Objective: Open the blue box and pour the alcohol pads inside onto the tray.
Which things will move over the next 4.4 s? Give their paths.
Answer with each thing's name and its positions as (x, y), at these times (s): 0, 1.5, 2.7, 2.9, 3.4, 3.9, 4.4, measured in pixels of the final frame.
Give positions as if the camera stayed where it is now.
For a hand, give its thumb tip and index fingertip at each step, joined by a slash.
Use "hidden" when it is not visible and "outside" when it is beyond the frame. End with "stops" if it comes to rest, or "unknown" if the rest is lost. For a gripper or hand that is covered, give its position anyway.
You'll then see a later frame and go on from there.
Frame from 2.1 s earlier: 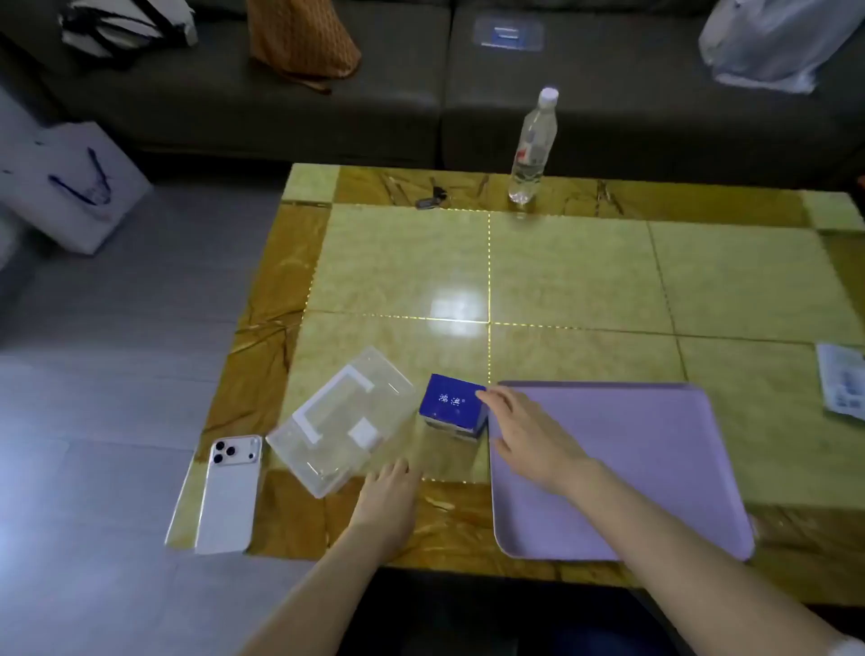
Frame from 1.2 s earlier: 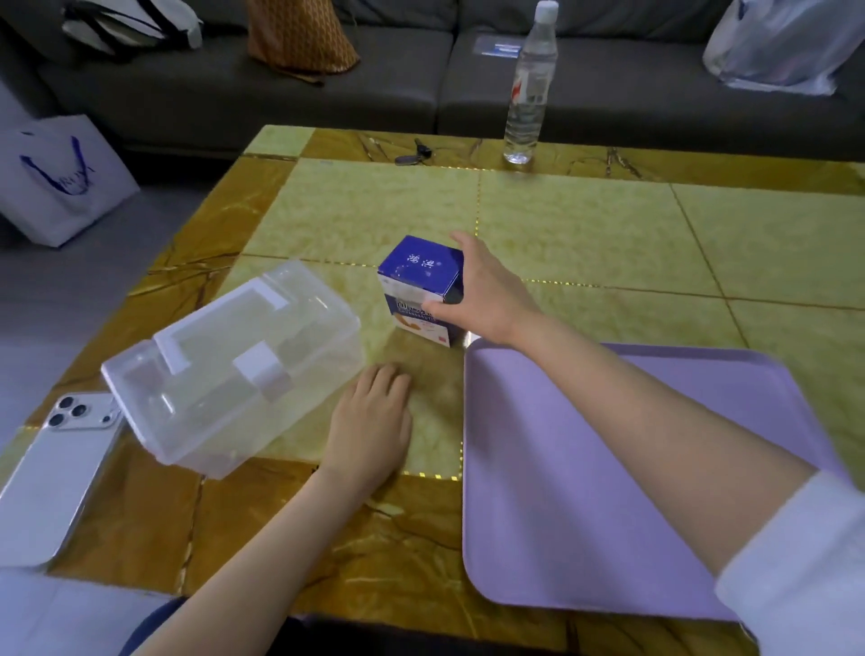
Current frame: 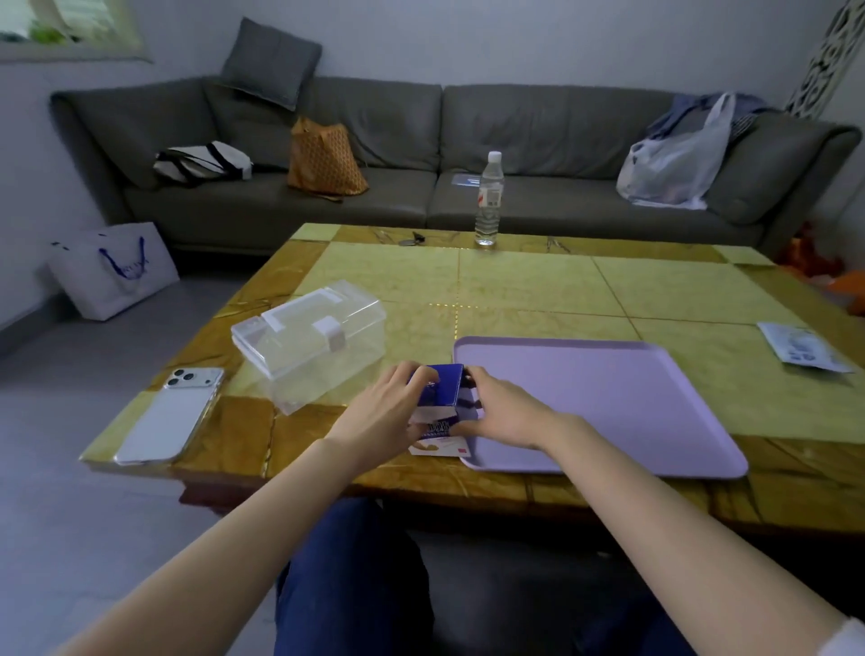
blue cardboard box: (439, 408) (414, 394) (416, 405) (415, 404) (415, 398) (408, 401) (395, 403)
left hand: (429, 418)/(433, 377) (425, 397)/(410, 340) (417, 382)/(413, 384) (416, 384)/(410, 384) (409, 386)/(401, 390) (414, 408)/(408, 359) (407, 407)/(382, 344)
right hand: (442, 430)/(449, 372) (429, 388)/(429, 383) (427, 410)/(427, 352) (417, 422)/(424, 352) (413, 420)/(431, 348) (402, 392)/(403, 354) (411, 381)/(401, 383)

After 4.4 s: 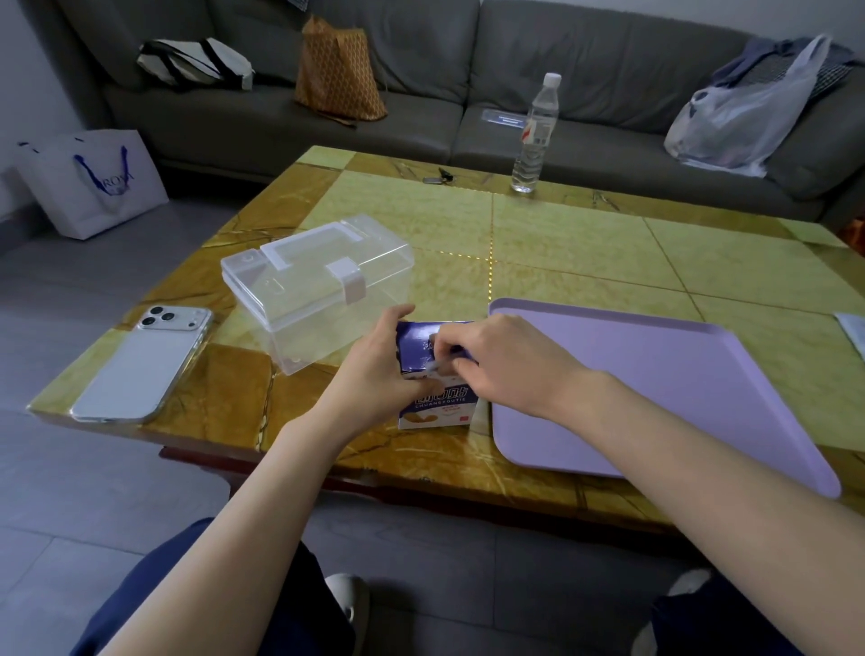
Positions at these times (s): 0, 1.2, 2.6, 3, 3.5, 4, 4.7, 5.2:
blue cardboard box: (432, 377) (442, 384) (445, 373) (447, 367) (462, 324) (551, 297) stops
bunch of alcohol pads: hidden hidden hidden hidden (483, 286) (597, 245) (665, 283) (662, 270)
left hand: (443, 382)/(415, 299) (413, 318)/(427, 319) (420, 329)/(398, 324) (422, 317)/(422, 331) (443, 281)/(442, 296) (526, 265)/(525, 272) (520, 266)/(514, 278) (518, 273)/(513, 284)
right hand: (454, 351)/(440, 353) (457, 334)/(454, 303) (480, 325)/(450, 329) (474, 335)/(475, 354) (483, 299)/(491, 303) (554, 285)/(559, 280) (666, 299)/(646, 272) (665, 283)/(652, 281)

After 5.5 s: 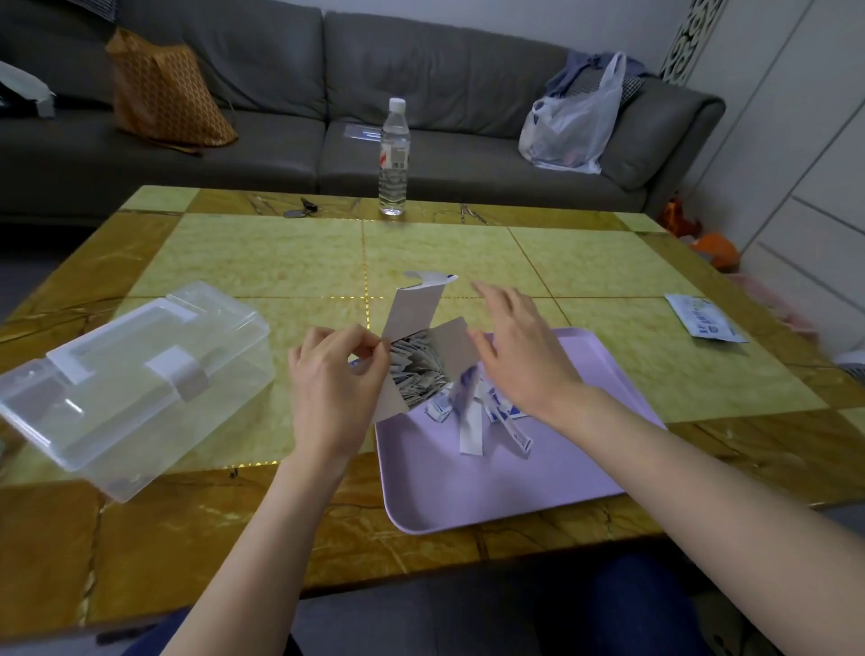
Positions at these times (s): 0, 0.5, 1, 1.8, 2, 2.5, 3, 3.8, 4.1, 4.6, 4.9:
blue cardboard box: (414, 364) (401, 382) (390, 364) (417, 373) (417, 374) (413, 385) (408, 382) (429, 385) (428, 385) (413, 391) (413, 393)
bunch of alcohol pads: hidden hidden (441, 329) (513, 338) hidden hidden hidden hidden hidden hidden hidden
bunch of alcohol pads: hidden hidden hidden hidden hidden hidden (442, 357) (543, 334) (490, 338) hidden hidden
left hand: (385, 341)/(380, 353) (386, 354)/(388, 359) (357, 340)/(354, 351) (388, 349)/(381, 361) (390, 350)/(383, 362) (396, 359)/(391, 368) (378, 354)/(376, 365) (401, 359)/(395, 370) stops
right hand: (471, 322)/(470, 284) (404, 374)/(396, 362) (468, 319)/(475, 325) (555, 339)/(531, 307) (493, 340)/(483, 319) (405, 363)/(404, 357) (480, 343)/(484, 367) (581, 317)/(570, 307) (506, 349)/(491, 328) (423, 384)/(407, 369) (416, 378)/(405, 370)

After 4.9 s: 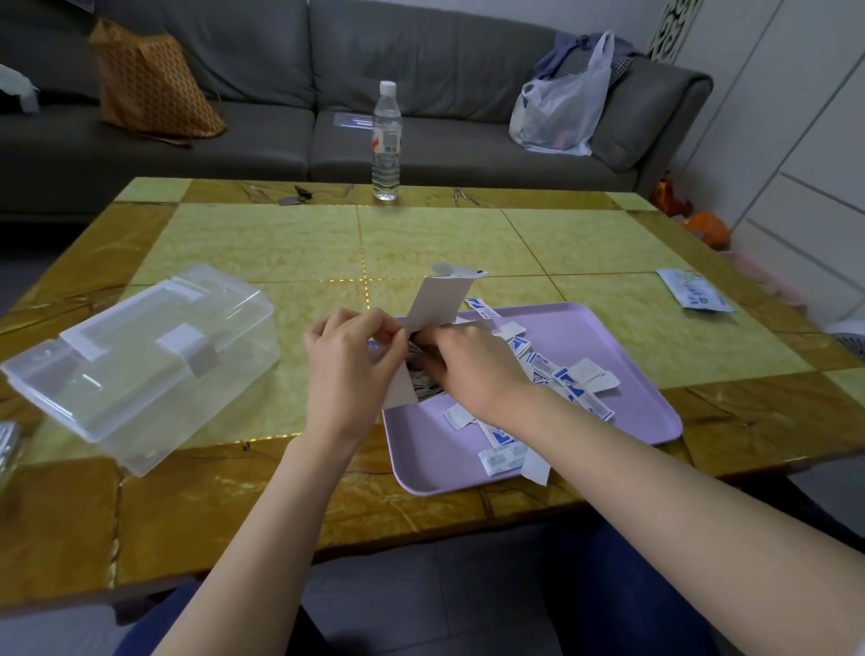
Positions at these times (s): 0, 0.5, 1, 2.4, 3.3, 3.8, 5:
blue cardboard box: (418, 358) (382, 340) (378, 340) (406, 353) (486, 350) (510, 365) (416, 350)
bunch of alcohol pads: hidden (430, 317) (470, 323) hidden hidden hidden hidden
left hand: (405, 328)/(400, 339) (352, 315)/(348, 327) (342, 318)/(339, 331) (375, 326)/(369, 339) (460, 324)/(454, 336) (497, 334)/(492, 344) (384, 322)/(378, 335)
right hand: (419, 347)/(408, 341) (456, 306)/(464, 319) (494, 304)/(494, 320) (437, 320)/(459, 336) (557, 327)/(543, 303) (530, 358)/(504, 338) (486, 336)/(495, 337)

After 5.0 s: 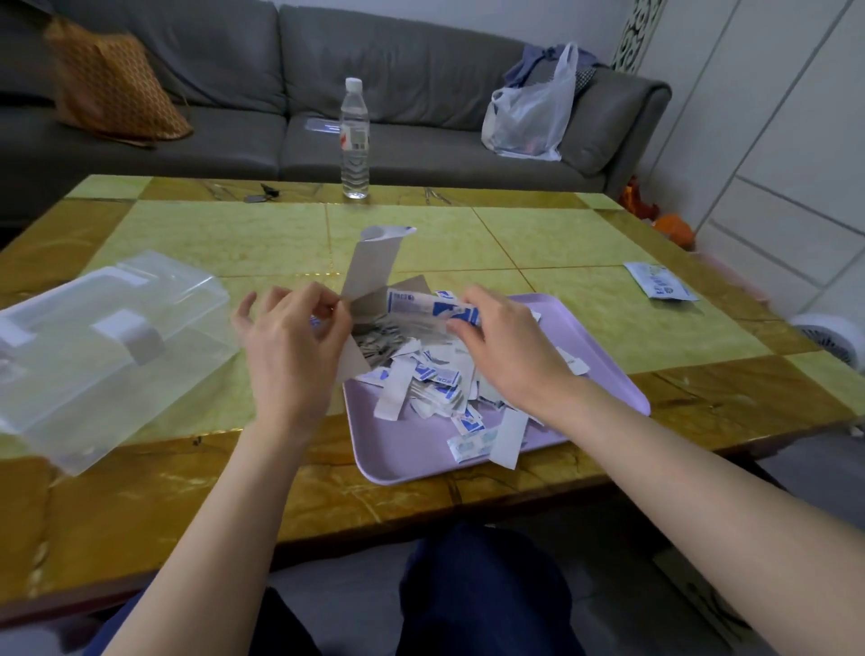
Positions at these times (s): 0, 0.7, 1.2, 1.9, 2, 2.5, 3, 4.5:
blue cardboard box: (373, 330) (338, 342) (379, 358) (394, 357) (407, 354) (426, 315) (431, 317) (446, 332)
bunch of alcohol pads: (432, 310) (451, 296) hidden hidden hidden hidden hidden hidden
bunch of alcohol pads: hidden hidden hidden (398, 343) (412, 343) (503, 322) (519, 318) hidden
left hand: (338, 301)/(333, 315) (301, 315)/(297, 331) (356, 325)/(350, 340) (368, 324)/(360, 339) (382, 321)/(376, 335) (401, 291)/(396, 306) (400, 294)/(396, 309) (432, 305)/(426, 322)
right hand: (445, 314)/(455, 316) (488, 321)/(480, 304) (399, 349)/(373, 328) (412, 323)/(412, 318) (424, 321)/(421, 318) (532, 308)/(536, 302) (544, 290)/(537, 287) (460, 330)/(437, 318)

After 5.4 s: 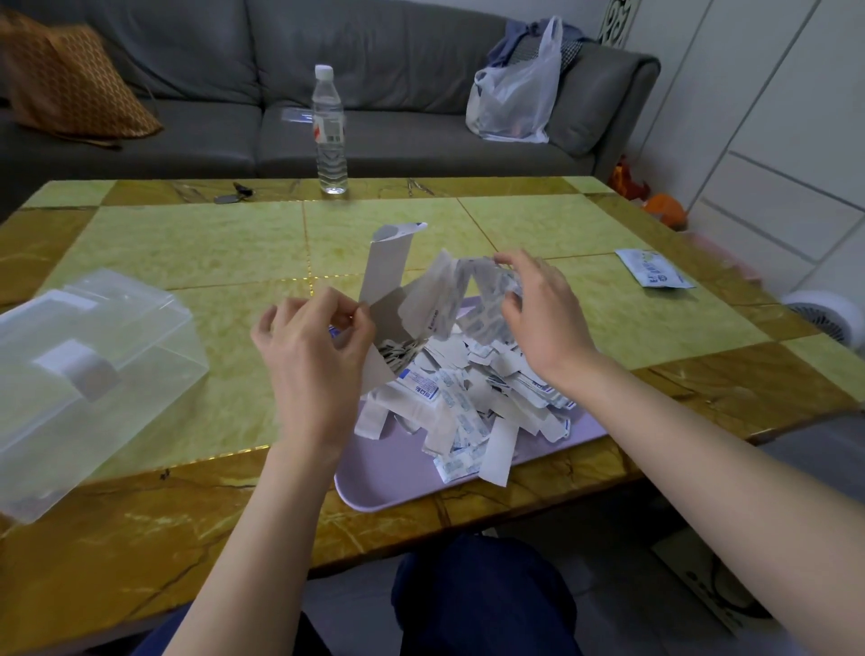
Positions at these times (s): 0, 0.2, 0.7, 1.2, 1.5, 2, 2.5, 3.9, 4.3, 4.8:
blue cardboard box: (388, 329) (389, 326) (363, 322) (311, 343) (301, 361) (297, 375) (302, 380) (370, 362) (358, 375) (334, 374)
bunch of alcohol pads: (457, 292) (463, 301) (436, 309) (401, 326) (405, 351) hidden hidden hidden hidden hidden
left hand: (357, 308)/(354, 323) (356, 307)/(354, 322) (325, 305)/(324, 322) (262, 324)/(263, 342) (251, 340)/(248, 360) (248, 345)/(248, 363) (263, 349)/(258, 363) (330, 335)/(328, 348) (341, 350)/(338, 362) (312, 349)/(310, 359)
right hand: (515, 291)/(496, 252) (503, 272)/(492, 257) (446, 276)/(452, 298) (414, 293)/(415, 285) (430, 305)/(429, 306) (332, 369)/(310, 365) (330, 369)/(330, 352) (413, 337)/(403, 328) (356, 395)/(351, 381) (332, 394)/(313, 396)

